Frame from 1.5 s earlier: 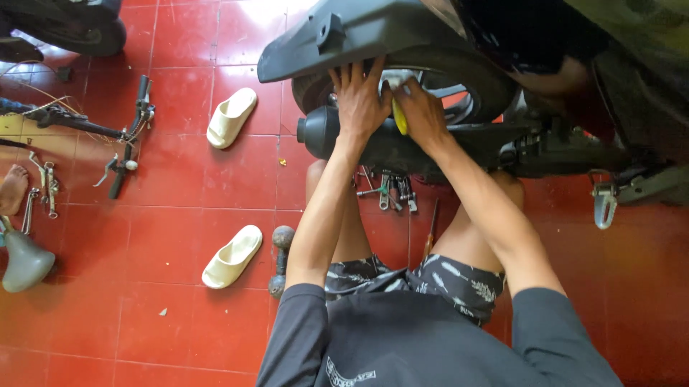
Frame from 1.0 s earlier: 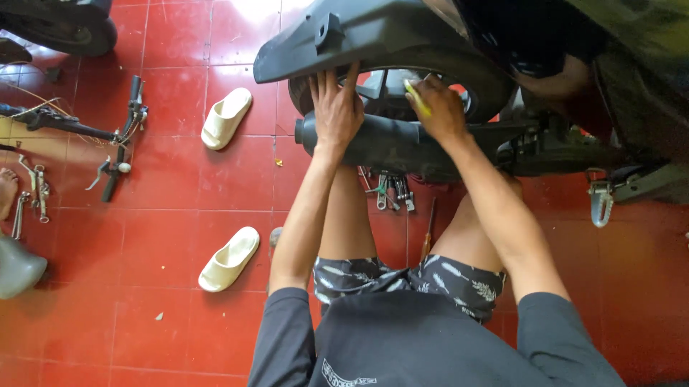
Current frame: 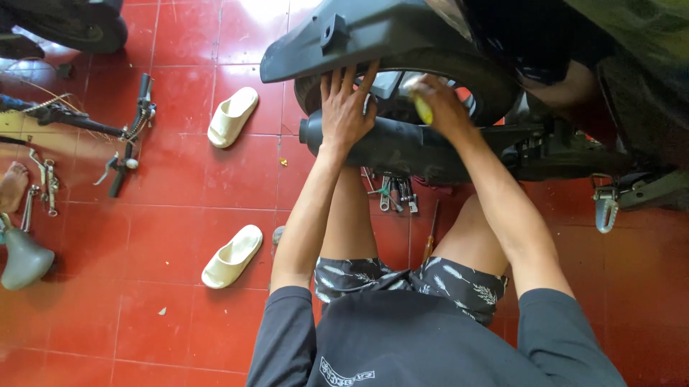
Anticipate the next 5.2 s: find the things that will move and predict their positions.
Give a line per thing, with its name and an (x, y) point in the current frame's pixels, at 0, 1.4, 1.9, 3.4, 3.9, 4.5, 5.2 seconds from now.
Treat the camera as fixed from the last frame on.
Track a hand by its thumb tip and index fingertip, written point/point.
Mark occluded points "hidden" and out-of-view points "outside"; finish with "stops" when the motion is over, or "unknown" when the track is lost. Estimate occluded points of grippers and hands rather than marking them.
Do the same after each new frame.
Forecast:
yellow-handled paintbrush: (420, 104) (420, 96) (423, 97) (401, 106) (398, 116) (429, 105) (430, 102)
left hand: (370, 102)/(375, 58) (373, 100)/(372, 59) (398, 97)/(400, 51) (343, 92)/(333, 62) (370, 88)/(366, 54) (410, 85)/(429, 42) (368, 98)/(368, 59)
right hand: (428, 111)/(410, 91) (408, 100)/(411, 90) (414, 97)/(415, 84) (403, 111)/(389, 98) (414, 101)/(410, 86) (417, 109)/(417, 104) (421, 96)/(424, 84)

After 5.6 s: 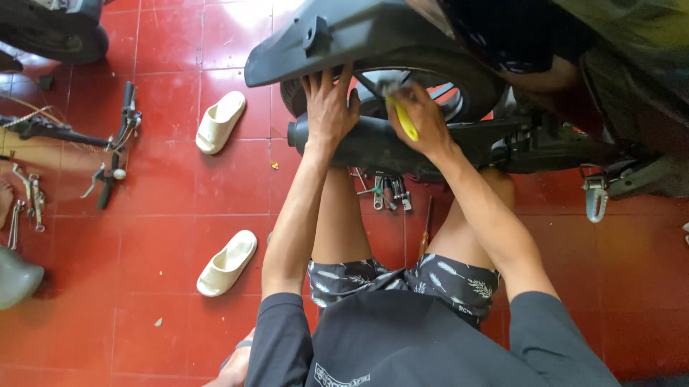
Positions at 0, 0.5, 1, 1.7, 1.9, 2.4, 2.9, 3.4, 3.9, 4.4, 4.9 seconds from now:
yellow-handled paintbrush: (402, 114) (404, 100) (420, 104) (410, 102) (400, 118) (417, 109) (400, 110) (380, 106) (383, 104) (390, 102) (387, 97)
left hand: (354, 96)/(350, 57) (368, 96)/(376, 54) (330, 97)/(330, 59) (342, 94)/(350, 68) (346, 101)/(347, 64) (344, 95)/(344, 63) (336, 95)/(328, 66) (340, 97)/(334, 64) (344, 104)/(340, 66) (332, 95)/(324, 63) (328, 94)/(318, 65)
right hand: (391, 109)/(386, 94) (394, 97)/(392, 85) (409, 91)/(407, 80) (402, 95)/(402, 82) (390, 116)/(390, 111) (410, 110)/(415, 112) (393, 112)/(389, 109) (375, 109)/(375, 104) (374, 106)/(373, 104) (382, 103)/(379, 94) (375, 95)/(378, 89)

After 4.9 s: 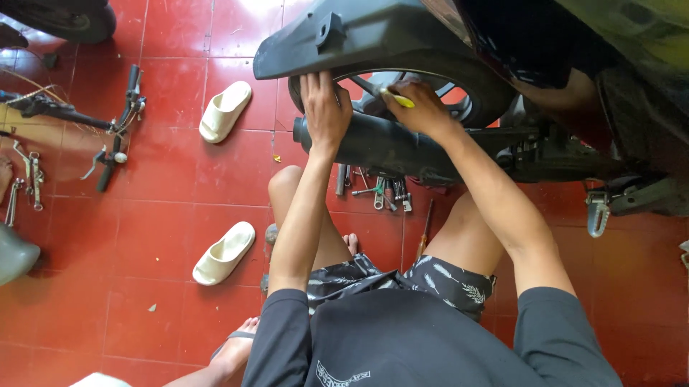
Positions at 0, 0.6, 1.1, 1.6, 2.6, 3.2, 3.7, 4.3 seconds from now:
yellow-handled paintbrush: (397, 98) (385, 99) (423, 111) (430, 105) (426, 108) (407, 95) (423, 105) (412, 120)
left hand: (338, 92)/(330, 62) (344, 94)/(342, 66) (352, 93)/(353, 65) (336, 88)/(327, 65) (337, 91)/(324, 63) (341, 93)/(341, 67) (339, 92)/(336, 68) (340, 93)/(334, 74)
right hand: (385, 96)/(388, 90) (372, 93)/(376, 82) (415, 102)/(409, 97) (435, 94)/(427, 91) (424, 103)/(420, 97) (412, 90)/(404, 86) (415, 96)/(414, 84) (408, 125)/(405, 102)

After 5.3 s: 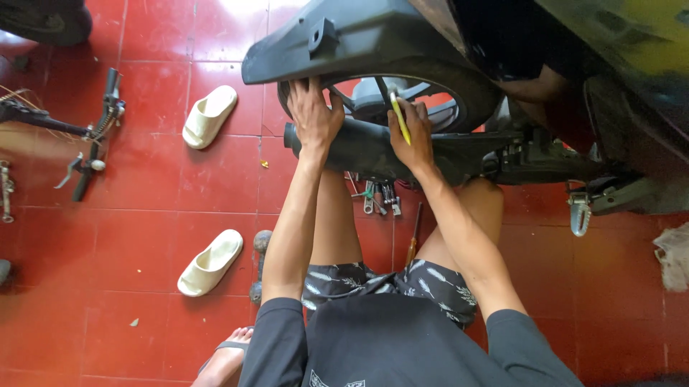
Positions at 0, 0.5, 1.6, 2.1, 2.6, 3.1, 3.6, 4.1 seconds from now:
yellow-handled paintbrush: (399, 116) (396, 118) (377, 105) (388, 112) (399, 104) (399, 115) (372, 104) (374, 98)
left hand: (332, 96)/(316, 68) (339, 105)/(331, 71) (339, 101)/(328, 71) (337, 99)/(321, 74) (345, 106)/(332, 72) (333, 97)/(317, 71) (343, 105)/(329, 69) (344, 103)/(334, 72)
right hand: (391, 114)/(396, 98) (388, 114)/(391, 93) (385, 102)/(379, 94) (383, 116)/(379, 100) (391, 104)/(389, 91) (392, 112)/(392, 105) (367, 100)/(364, 86) (370, 100)/(370, 88)

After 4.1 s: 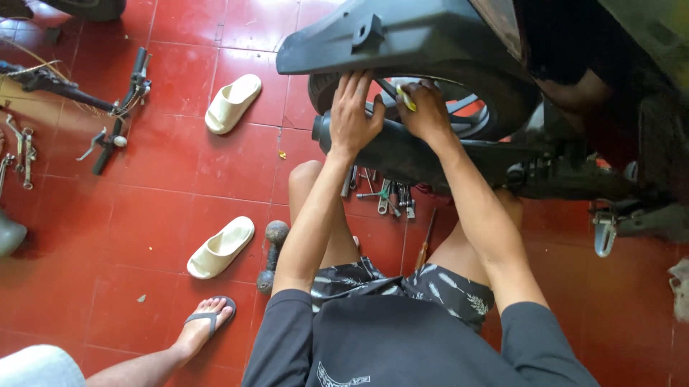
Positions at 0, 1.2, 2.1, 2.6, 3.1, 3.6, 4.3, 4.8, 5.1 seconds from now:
yellow-handled paintbrush: (406, 98) (431, 113) (430, 117) (443, 108) (441, 109) (443, 111) (456, 109) (435, 109) (432, 109)
left hand: (377, 100)/(372, 69) (372, 99)/(357, 69) (377, 102)/(372, 61) (381, 102)/(377, 64) (383, 105)/(379, 66) (383, 105)/(379, 65) (381, 104)/(377, 68) (381, 103)/(377, 65) (382, 104)/(380, 63)
right hand: (401, 100)/(403, 88) (423, 114)/(421, 105) (425, 116)/(427, 98) (433, 107)/(433, 99) (435, 109)/(434, 101) (435, 116)/(430, 108) (443, 108)/(438, 98) (427, 106)/(428, 96) (426, 110)/(428, 92)

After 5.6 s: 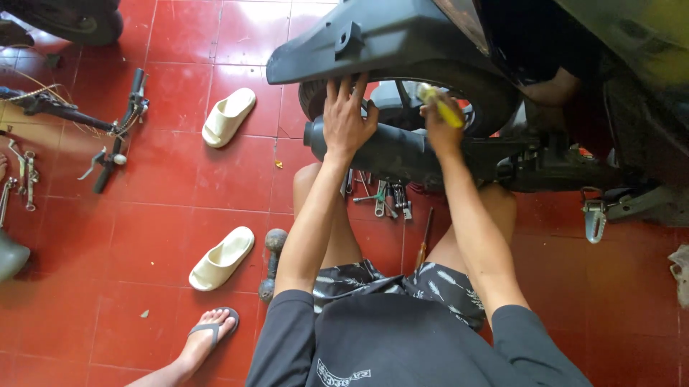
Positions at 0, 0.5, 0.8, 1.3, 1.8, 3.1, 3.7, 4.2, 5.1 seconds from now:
yellow-handled paintbrush: (441, 106) (422, 114) (405, 127) (416, 121) (410, 129) (405, 131) (409, 122) (411, 115) (417, 116)
left hand: (370, 107)/(365, 71) (372, 109)/(366, 69) (369, 105)/(361, 71) (364, 106)/(359, 74) (369, 104)/(365, 75) (359, 102)/(359, 72) (357, 103)/(344, 75) (363, 108)/(358, 72) (368, 111)/(371, 77)
right hand: (431, 100)/(432, 92) (415, 115)/(416, 100) (397, 123)/(401, 110) (409, 118)/(412, 103) (404, 126)/(407, 114) (403, 127)/(406, 115) (402, 121)/(402, 106) (407, 115)/(405, 99) (415, 120)/(407, 102)

